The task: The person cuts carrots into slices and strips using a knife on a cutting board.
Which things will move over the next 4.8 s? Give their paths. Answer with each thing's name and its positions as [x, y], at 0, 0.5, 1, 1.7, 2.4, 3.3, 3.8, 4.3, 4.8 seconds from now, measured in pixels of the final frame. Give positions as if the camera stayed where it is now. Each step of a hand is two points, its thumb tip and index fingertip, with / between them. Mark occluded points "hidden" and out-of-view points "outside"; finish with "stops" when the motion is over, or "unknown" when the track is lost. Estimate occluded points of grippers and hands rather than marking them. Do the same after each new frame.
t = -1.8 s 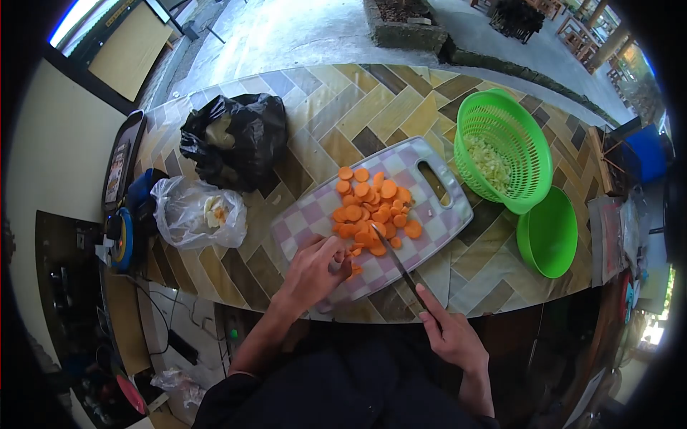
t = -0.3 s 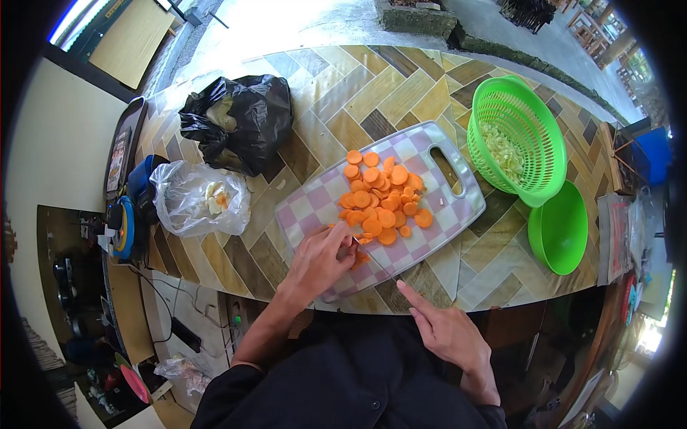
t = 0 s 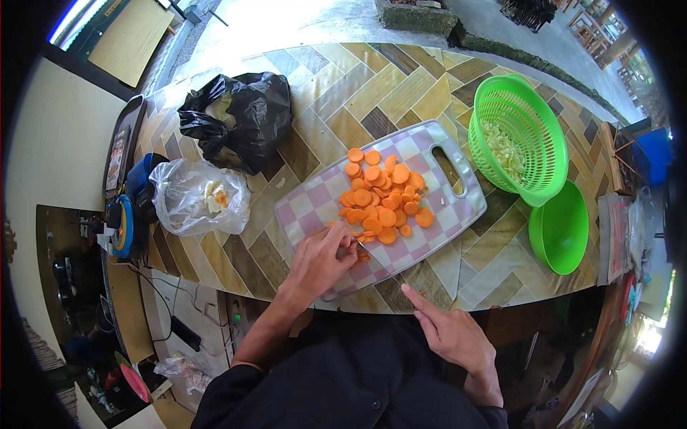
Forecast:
kitchen knife with black handle: [394, 278] [392, 279] [414, 252] [413, 255] [407, 279] [400, 273] [391, 273] stops
left hand: [352, 248]/[343, 240] [350, 251]/[339, 243] [357, 246]/[360, 235] [362, 239]/[359, 234] [357, 252]/[351, 242] [329, 242]/[327, 233] [325, 242]/[326, 231] [338, 240]/[341, 229] [342, 242]/[346, 235]
right hand: [419, 318]/[406, 284] [417, 316]/[406, 283] [428, 298]/[428, 264] [430, 301]/[429, 268] [432, 321]/[423, 288] [428, 313]/[416, 280] [418, 309]/[403, 279] [424, 310]/[409, 279] [420, 310]/[408, 277]

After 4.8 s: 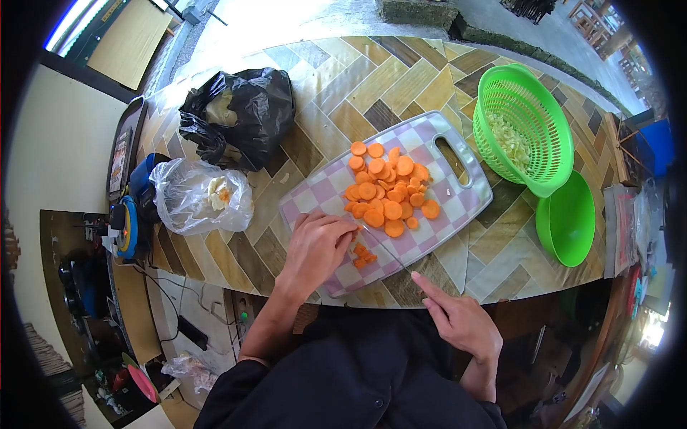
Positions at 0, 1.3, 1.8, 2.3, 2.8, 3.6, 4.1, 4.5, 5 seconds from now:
kitchen knife with black handle: [403, 265] [397, 265] [396, 266] [391, 262] [403, 264] [409, 265] [407, 272] [402, 267] [416, 272]
left hand: [348, 237]/[352, 230] [348, 241]/[352, 232] [347, 238]/[349, 229] [346, 238]/[349, 229] [343, 237]/[347, 226] [349, 240]/[351, 227] [362, 241]/[358, 235] [361, 241]/[355, 237] [351, 236]/[346, 222]
right hand: [428, 305]/[416, 271] [422, 304]/[411, 271] [421, 305]/[409, 271] [418, 298]/[402, 263] [431, 301]/[416, 267] [433, 305]/[423, 269] [432, 309]/[419, 277] [429, 306]/[415, 273] [442, 310]/[431, 277]

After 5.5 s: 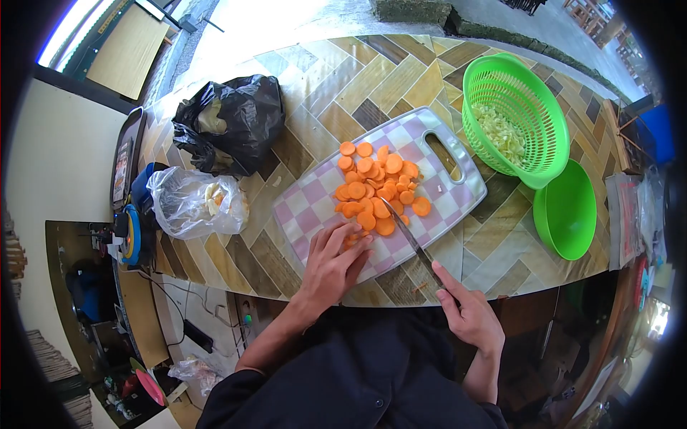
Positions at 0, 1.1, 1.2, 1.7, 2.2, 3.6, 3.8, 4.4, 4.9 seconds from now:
kitchen knife with black handle: [419, 251] [413, 169] [412, 167] [411, 167] [410, 171] [389, 263] [384, 276] [382, 276] [370, 268]
bunch of small carrot pieces: [351, 240] hidden hidden [308, 213] [313, 203] stops
left hand: [368, 257]/[368, 239] [323, 214]/[322, 202] [323, 212]/[320, 199] [314, 229]/[306, 205] [341, 223]/[339, 201] [348, 259]/[346, 245] stops
right hand: [441, 294]/[435, 259] [414, 207]/[413, 206] [414, 209]/[416, 210] [413, 210]/[417, 210] [413, 211]/[418, 216] [415, 316]/[408, 276] [408, 322]/[399, 286] [407, 323]/[397, 283] [393, 316]/[386, 274]

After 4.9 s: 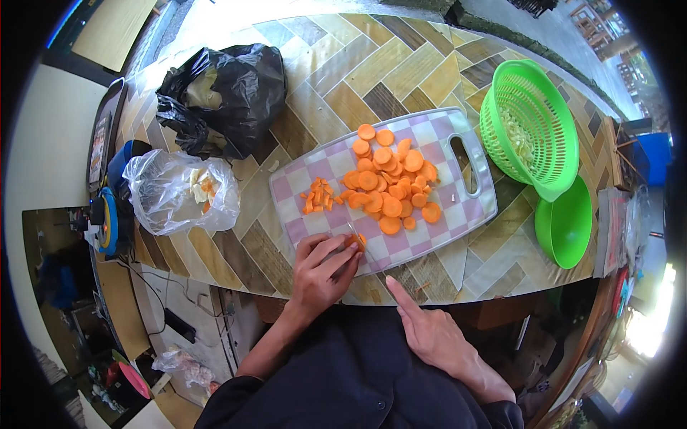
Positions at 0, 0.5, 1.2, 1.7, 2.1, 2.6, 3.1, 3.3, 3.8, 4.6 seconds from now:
kitchen knife with black handle: [378, 268] [392, 274] [378, 274] [376, 266] [388, 281] [382, 282] [368, 264] [375, 273] [379, 280] [378, 279]
right hand: [401, 317]/[395, 276] [412, 327]/[408, 287] [401, 321]/[394, 279] [397, 315]/[391, 274] [407, 327]/[402, 287] [403, 329]/[396, 290] [394, 311]/[386, 272] [398, 320]/[390, 282] [399, 328]/[393, 289] [399, 325]/[394, 285]

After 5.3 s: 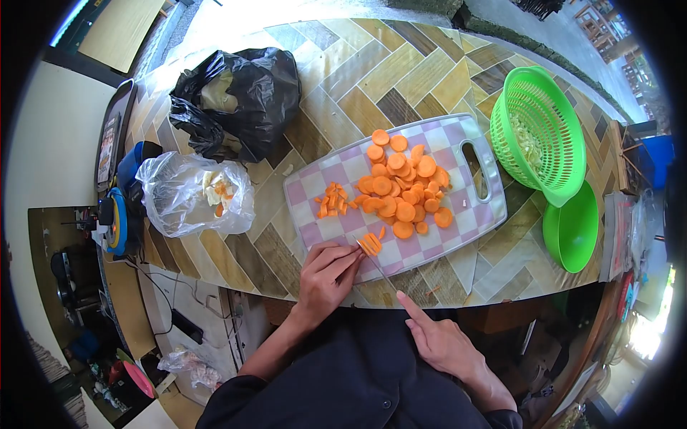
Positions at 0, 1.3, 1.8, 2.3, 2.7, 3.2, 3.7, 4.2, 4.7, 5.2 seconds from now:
kitchen knife with black handle: [388, 280] [412, 268] [413, 270] [427, 268] [420, 269] [409, 276] [406, 275] stops
left hand: [359, 260]/[358, 252] [356, 257]/[358, 234] [362, 258]/[365, 235] [363, 261]/[380, 230] [370, 260]/[373, 228] [368, 279]/[355, 245] [369, 281]/[359, 245] [365, 259]/[363, 216] [360, 259]/[355, 220] [368, 272]/[359, 239]
right hand: [410, 327]/[403, 289] [435, 314]/[426, 277] [440, 312]/[428, 279] [446, 312]/[441, 275] [440, 317]/[436, 279] [428, 324]/[425, 284] [424, 324]/[421, 284] [426, 324]/[423, 284] [426, 322]/[424, 281] [421, 324]/[419, 283]

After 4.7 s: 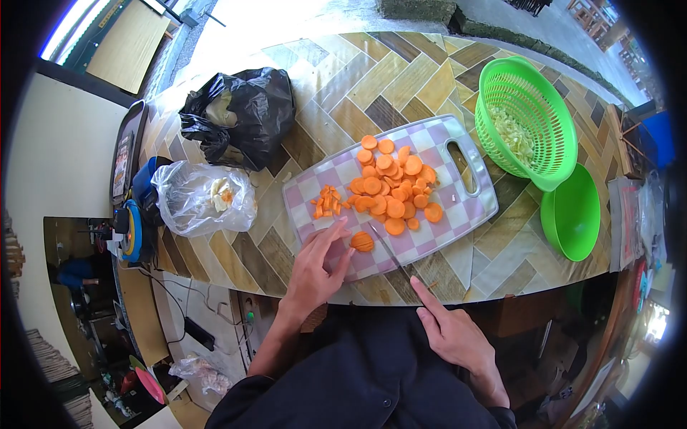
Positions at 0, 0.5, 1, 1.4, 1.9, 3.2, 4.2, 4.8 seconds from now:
kitchen knife with black handle: [400, 268] [395, 269] [388, 274] [383, 271] [383, 272] [413, 240] [449, 189] [424, 226]
carrot slice: [363, 241] [363, 242] [361, 241] [361, 240] [361, 239] [341, 222] [334, 222] [334, 222]
carrot slice: hidden hidden hidden hidden hidden hidden [402, 198] [370, 242]
left hand: [353, 255]/[345, 217] [362, 268]/[351, 235] [362, 254]/[350, 219] [360, 252]/[343, 216] [357, 254]/[337, 216] [347, 235]/[346, 224] [393, 223]/[406, 199] [366, 246]/[366, 231]
right hand: [420, 315]/[416, 275] [414, 317]/[411, 276] [407, 321]/[404, 281] [404, 320]/[400, 282] [401, 319]/[398, 279] [425, 294]/[427, 256] [450, 231]/[459, 197] [437, 282]/[446, 235]

